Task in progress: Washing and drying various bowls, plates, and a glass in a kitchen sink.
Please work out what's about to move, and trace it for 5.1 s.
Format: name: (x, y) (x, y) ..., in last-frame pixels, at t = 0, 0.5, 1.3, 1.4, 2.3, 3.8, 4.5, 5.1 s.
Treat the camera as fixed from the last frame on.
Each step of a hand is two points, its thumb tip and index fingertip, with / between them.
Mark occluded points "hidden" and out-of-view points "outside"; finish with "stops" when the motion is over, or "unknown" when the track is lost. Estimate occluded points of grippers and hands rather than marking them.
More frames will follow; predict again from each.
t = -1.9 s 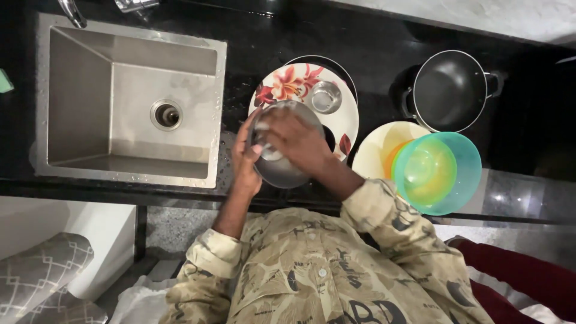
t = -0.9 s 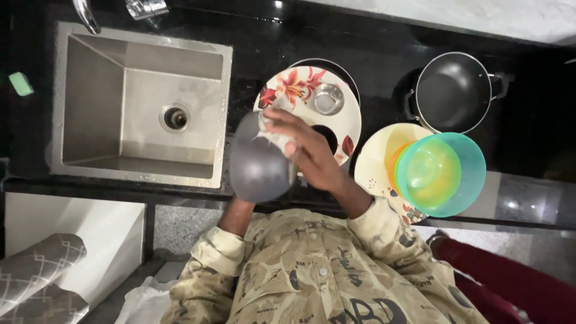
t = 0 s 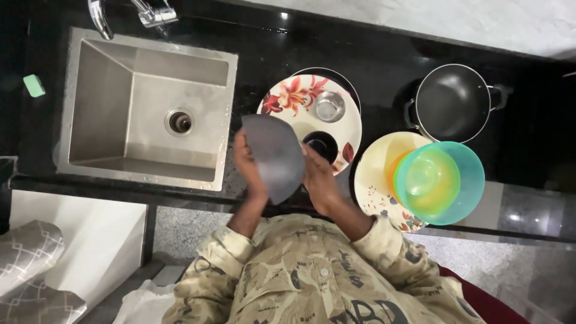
gray translucent plastic bowl: (275, 157) (321, 146) (317, 144) (303, 144) (270, 151) (263, 149) (295, 134) (365, 153)
white wiping cloth: (290, 143) (303, 135) (293, 144) (288, 170) (377, 138) (297, 179) (291, 171) (392, 163)
left hand: (260, 138)/(258, 126) (282, 140)/(275, 125) (276, 139)/(275, 129) (270, 135)/(270, 126) (246, 128)/(245, 120) (242, 116)/(241, 109) (258, 121)/(255, 112) (321, 161)/(318, 142)
right hand: (308, 149)/(294, 142) (305, 145)/(312, 118) (298, 147)/(294, 129) (299, 165)/(291, 153) (367, 142)/(375, 124) (304, 167)/(288, 166) (312, 182)/(303, 173) (400, 170)/(401, 144)

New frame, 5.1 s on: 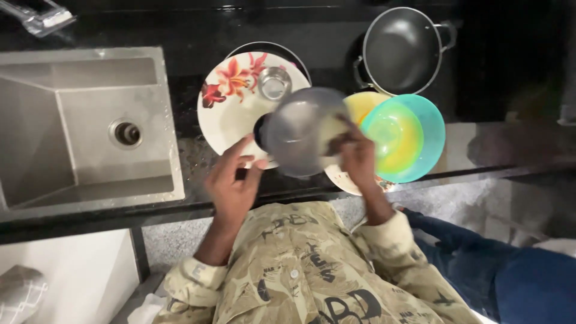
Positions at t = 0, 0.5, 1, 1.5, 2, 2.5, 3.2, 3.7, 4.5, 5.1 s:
gray translucent plastic bowl: (308, 131) (410, 132) (400, 130) stops
white wiping cloth: (335, 137) (435, 160) (320, 133) (204, 128) (190, 133) (102, 161) (107, 164) (67, 162) (58, 118) (69, 127)
small black bowl: (263, 131) (263, 131) (253, 127) (154, 136) (20, 126) (72, 147) (63, 152) (92, 140) (80, 153) (58, 151)
left hand: (254, 156)/(245, 136) (273, 148)/(247, 132) (242, 139)/(230, 123) (142, 136)/(175, 120) (56, 121)/(40, 110) (79, 140)/(106, 122) (75, 151)/(91, 125) (78, 151)/(87, 124) (74, 163)/(102, 149) (86, 164)/(116, 158)
right hand: (344, 142)/(339, 115) (437, 143)/(441, 134) (314, 132)/(318, 106) (190, 130)/(183, 103) (192, 131)/(192, 107) (124, 161)/(101, 154) (123, 161)/(102, 158) (84, 162)/(62, 158) (83, 129)/(58, 118) (78, 180)/(61, 168)

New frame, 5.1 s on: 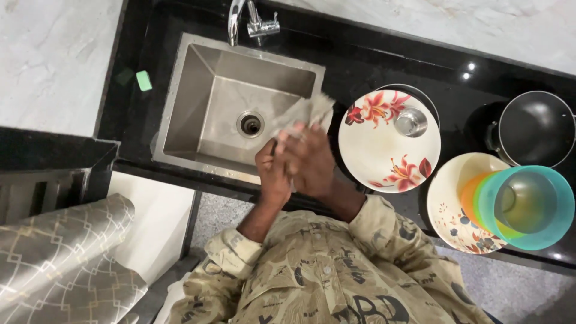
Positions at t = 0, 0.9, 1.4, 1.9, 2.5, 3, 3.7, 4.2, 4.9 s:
white wiping cloth: (306, 114) (323, 147) (292, 157) (282, 165) (401, 158) (471, 153) (454, 134) (418, 147) (352, 170)
small black bowl: (291, 130) (283, 121) (288, 154) (280, 159) (320, 162) (470, 142) (486, 117) stops
small steel bowl: (410, 122) (410, 122) (410, 122) (410, 122) (410, 122) (410, 122) (410, 122) (377, 145) (292, 150)
left hand: (281, 146)/(292, 148) (306, 147)/(277, 133) (299, 187)/(259, 106) (277, 184)/(270, 106) (305, 169)/(319, 123) (339, 156)/(341, 146) (305, 172)/(307, 167) (331, 163)/(336, 158) (274, 132)/(292, 133)
right hand: (290, 157)/(283, 143) (334, 149)/(327, 143) (305, 193)/(292, 169) (302, 216)/(288, 176) (309, 201)/(314, 186) (455, 146)/(459, 149) (444, 130)/(460, 118) (392, 164)/(387, 161) (357, 167)/(365, 153)

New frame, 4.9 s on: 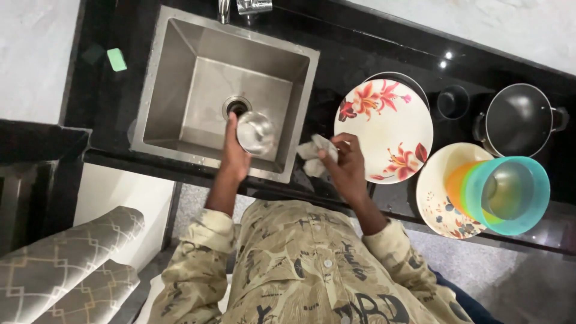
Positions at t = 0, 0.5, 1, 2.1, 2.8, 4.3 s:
white wiping cloth: (316, 155) (263, 148) (265, 150) (267, 149) (293, 160) (292, 170)
small steel bowl: (256, 132) (271, 143) (269, 136) hidden (262, 135) (283, 152)
left hand: (231, 114)/(254, 114) (256, 123)/(275, 124) (253, 120)/(272, 116) (258, 139)/(272, 131) (276, 152)/(261, 155) (283, 160)/(272, 109)
right hand: (320, 152)/(329, 137) (265, 172)/(262, 141) (266, 173)/(266, 141) (268, 162)/(263, 137) (305, 147)/(289, 146) (285, 184)/(285, 165)

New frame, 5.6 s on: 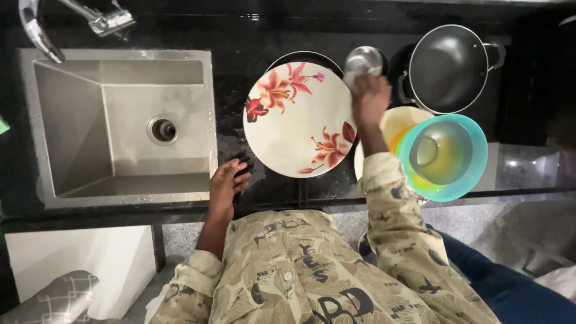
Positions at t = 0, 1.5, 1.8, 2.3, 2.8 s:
white wiping cloth: hidden (276, 152) (195, 164) (204, 164) (213, 158)
small black bowl: (380, 61) (171, 151) (212, 161) (218, 159) (225, 158)
small steel bowl: (364, 66) (315, 102) stops
left hand: (235, 165)/(238, 161) (172, 137)/(159, 131) (169, 150)/(202, 136) (188, 150)/(206, 134) (195, 152)/(217, 135)
right hand: (352, 91)/(353, 82) (274, 157)/(270, 139) (220, 174)/(206, 159) (223, 175)/(208, 169) (228, 168)/(216, 158)

